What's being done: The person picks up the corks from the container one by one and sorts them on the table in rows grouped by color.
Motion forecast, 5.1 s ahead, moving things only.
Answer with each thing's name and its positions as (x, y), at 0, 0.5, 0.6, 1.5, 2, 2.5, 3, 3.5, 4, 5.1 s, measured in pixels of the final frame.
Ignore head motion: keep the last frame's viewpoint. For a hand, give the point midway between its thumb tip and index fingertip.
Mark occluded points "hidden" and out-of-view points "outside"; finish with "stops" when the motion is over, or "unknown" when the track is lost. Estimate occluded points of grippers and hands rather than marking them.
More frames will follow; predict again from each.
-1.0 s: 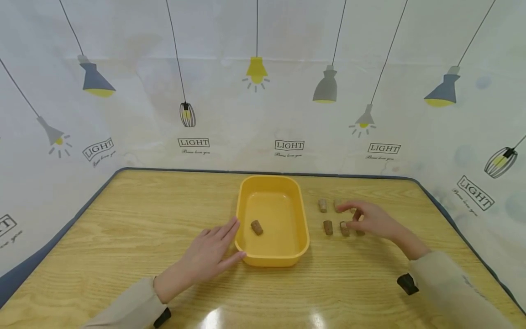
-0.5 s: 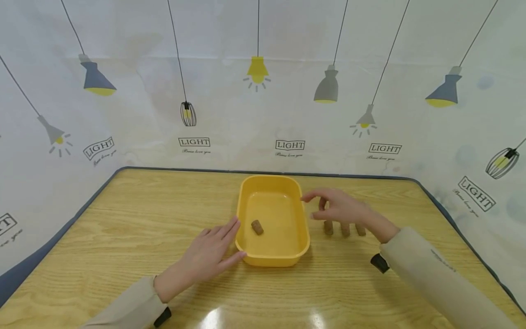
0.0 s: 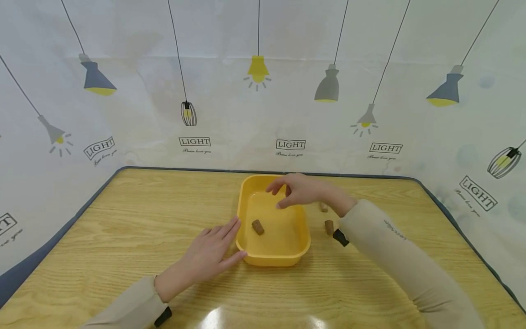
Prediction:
brown cork: (258, 227) (258, 227) (258, 227) (258, 227) (258, 227) (259, 227) (259, 210) (283, 205) (314, 209) (376, 231)
right hand: (272, 198) (255, 201) (254, 202) (259, 222) (259, 225) (260, 225) (261, 210) (283, 204) (312, 208) (369, 226)

